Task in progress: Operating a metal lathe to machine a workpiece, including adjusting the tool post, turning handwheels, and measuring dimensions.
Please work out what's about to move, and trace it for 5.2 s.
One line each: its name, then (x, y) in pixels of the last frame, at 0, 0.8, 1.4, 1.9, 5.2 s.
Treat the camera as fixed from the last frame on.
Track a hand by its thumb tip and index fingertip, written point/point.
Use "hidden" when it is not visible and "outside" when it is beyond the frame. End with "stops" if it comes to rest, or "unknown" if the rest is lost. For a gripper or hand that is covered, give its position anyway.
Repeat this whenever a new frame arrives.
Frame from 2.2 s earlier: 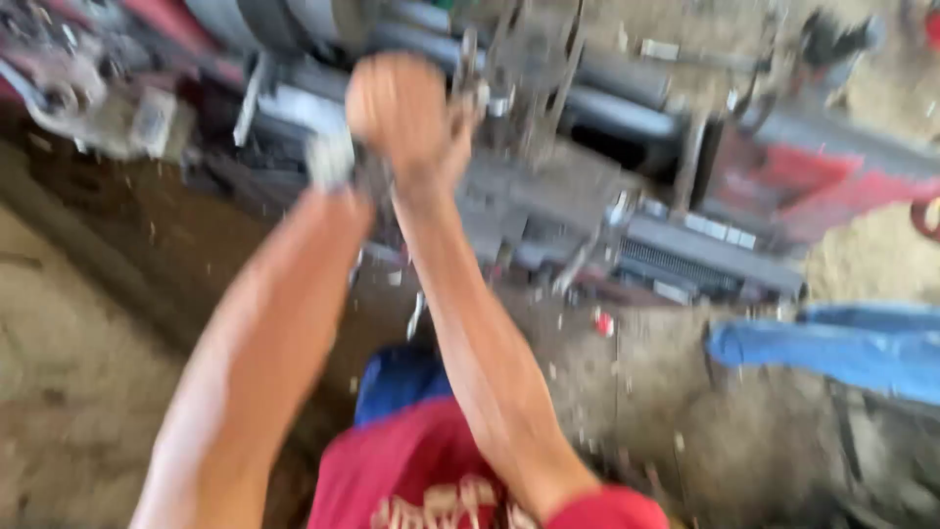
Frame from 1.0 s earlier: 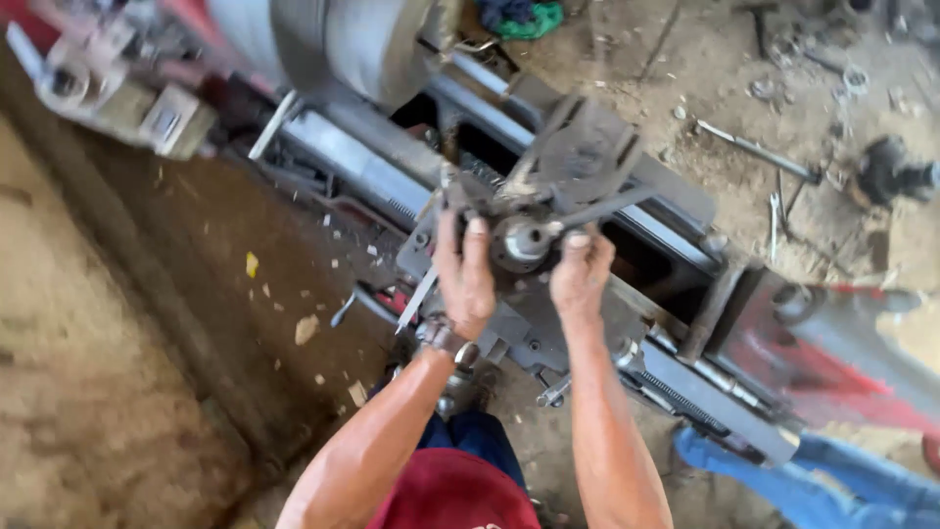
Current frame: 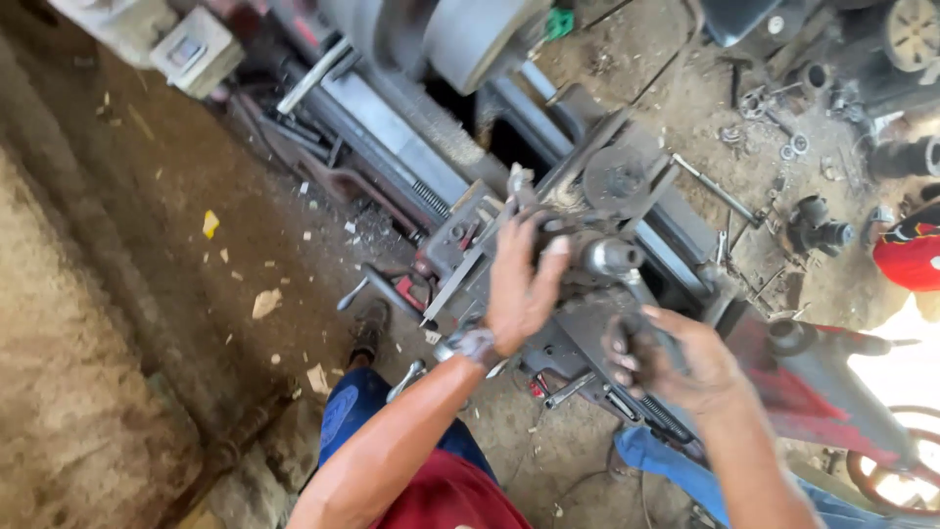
tool post locking lever: (654, 316) (562, 267) (569, 178) stops
square tool post with cutting tool: (587, 264) (637, 143) stops
cross-slide crank with silver dial: (426, 367) (426, 367) (426, 367) (435, 405) hidden
left hand: (563, 245)/(555, 222) (303, 375)/(291, 376) (373, 311)/(356, 271) (393, 329)/(393, 328) (345, 272)/(339, 275)
right hand: (647, 317)/(619, 342) (642, 214)/(609, 228) (440, 424)/(456, 438) (389, 420)/(392, 407) unknown

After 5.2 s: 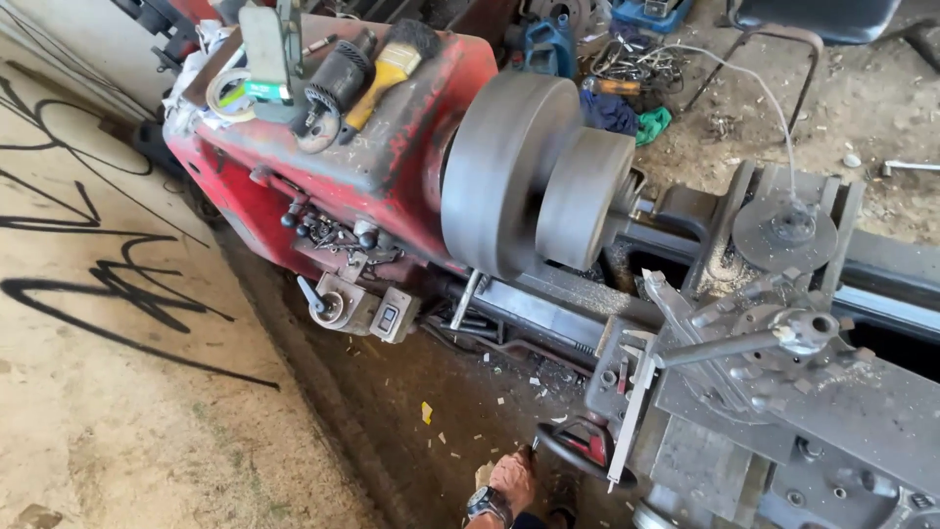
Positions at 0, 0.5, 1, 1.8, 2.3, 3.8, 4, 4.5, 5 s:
red-spoked carriage handwheel: (583, 450) (575, 445) (578, 447) (577, 451) (568, 439) (562, 442) (565, 443) (567, 456) (567, 441)
cross-slide crank with silver dial: hidden outside outside outside (650, 526) outside outside (655, 528) (652, 518)
left hand: (534, 456)/(529, 458) (520, 441)/(512, 456) (543, 463)/(521, 432) (595, 511)/(589, 505) (531, 448)/(525, 442) (551, 435)/(513, 426) (549, 431)/(509, 418) (522, 463)/(536, 432) (548, 410)/(540, 419)

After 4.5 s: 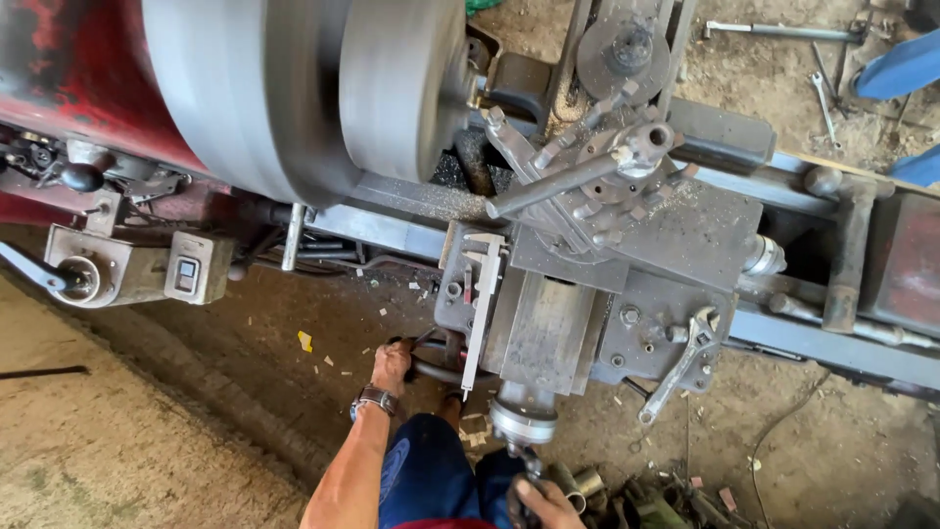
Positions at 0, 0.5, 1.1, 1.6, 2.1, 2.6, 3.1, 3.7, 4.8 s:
left hand: (402, 380)/(411, 346) (415, 330)/(407, 341) (410, 330)/(405, 341) (409, 331)/(400, 341) (409, 331)/(400, 343) (407, 332)/(403, 341) (411, 331)/(411, 339) (416, 333)/(392, 346) (406, 362)/(410, 360)
right hand: (511, 478)/(510, 508) (481, 459)/(484, 493) (510, 447)/(510, 457) (522, 446)/(509, 464) (525, 458)/(512, 476) (507, 463)/(495, 489) (479, 456)/(471, 481) (478, 425)/(477, 436) (497, 469)/(499, 478)

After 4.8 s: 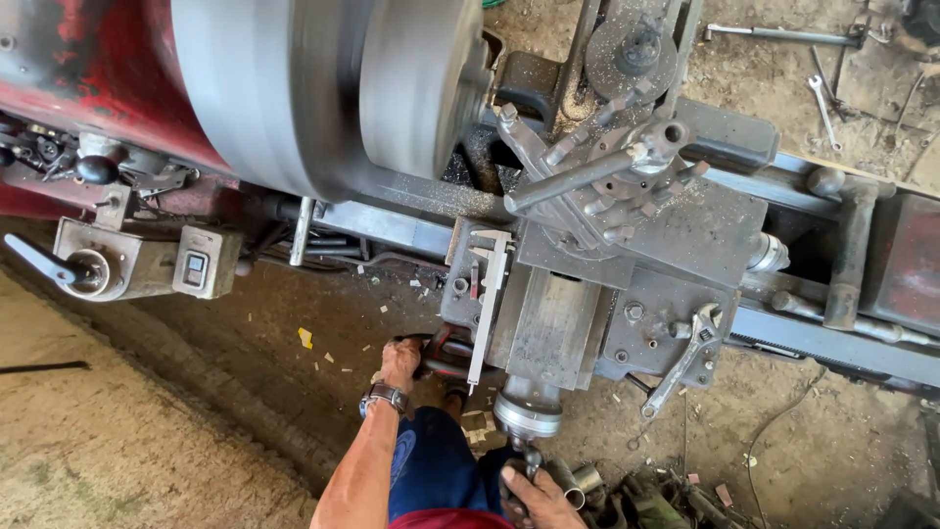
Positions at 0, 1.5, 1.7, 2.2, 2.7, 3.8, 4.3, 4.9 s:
left hand: (412, 359)/(416, 358) (427, 371)/(423, 343) (425, 370)/(418, 344) (420, 368)/(418, 339) (411, 370)/(416, 359) (420, 367)/(424, 342) (421, 360)/(419, 343) (425, 371)/(429, 339)
right hand: (507, 464)/(508, 473) (525, 459)/(525, 501) (522, 461)/(514, 497) (493, 451)/(491, 485) (469, 437)/(477, 462) (542, 447)/(536, 477) (531, 441)/(526, 460) (485, 425)/(484, 447)

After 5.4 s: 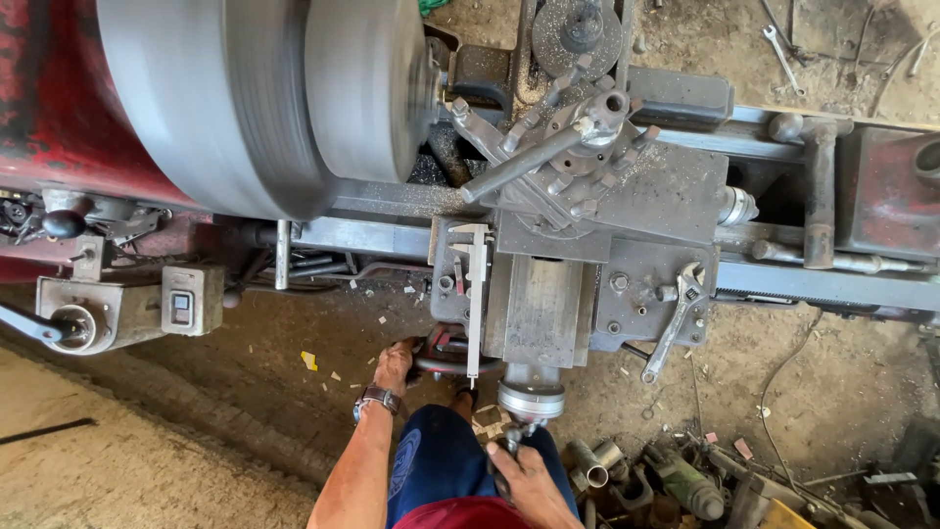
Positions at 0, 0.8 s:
left hand: (420, 381)/(418, 336) (22, 323)/(40, 372)
right hand: (491, 445)/(506, 470) (505, 479)/(512, 437)

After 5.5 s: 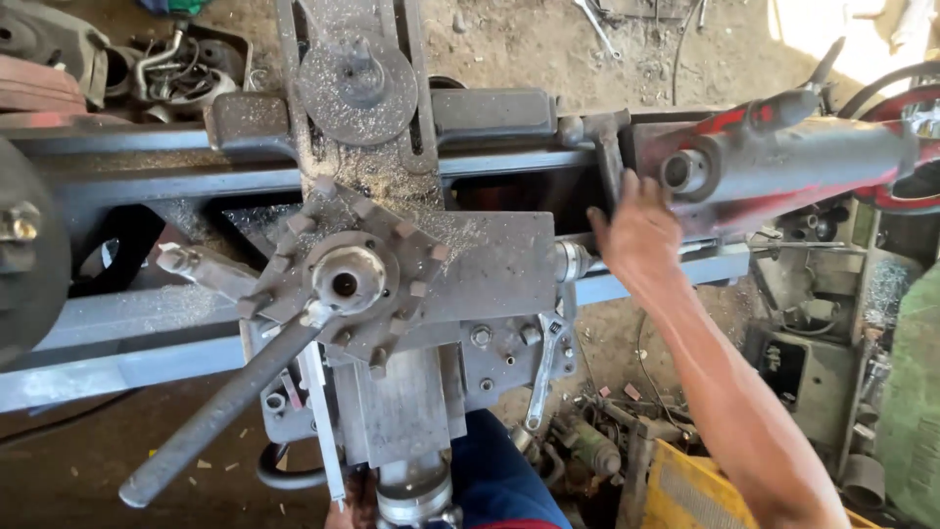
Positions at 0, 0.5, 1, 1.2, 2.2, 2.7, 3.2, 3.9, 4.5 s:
metal ball-peen hammer: (611, 169) (617, 183) (630, 313) (602, 367) (532, 350) (500, 373) (503, 383) stops
right hand: (593, 211)/(617, 189) (602, 197)/(638, 181) (610, 322)/(629, 308) (591, 373)/(610, 360) (535, 387)/(561, 353) (498, 392)/(525, 370) (517, 376)/(523, 361) (469, 378)/(479, 356) (312, 103)/(356, 18)

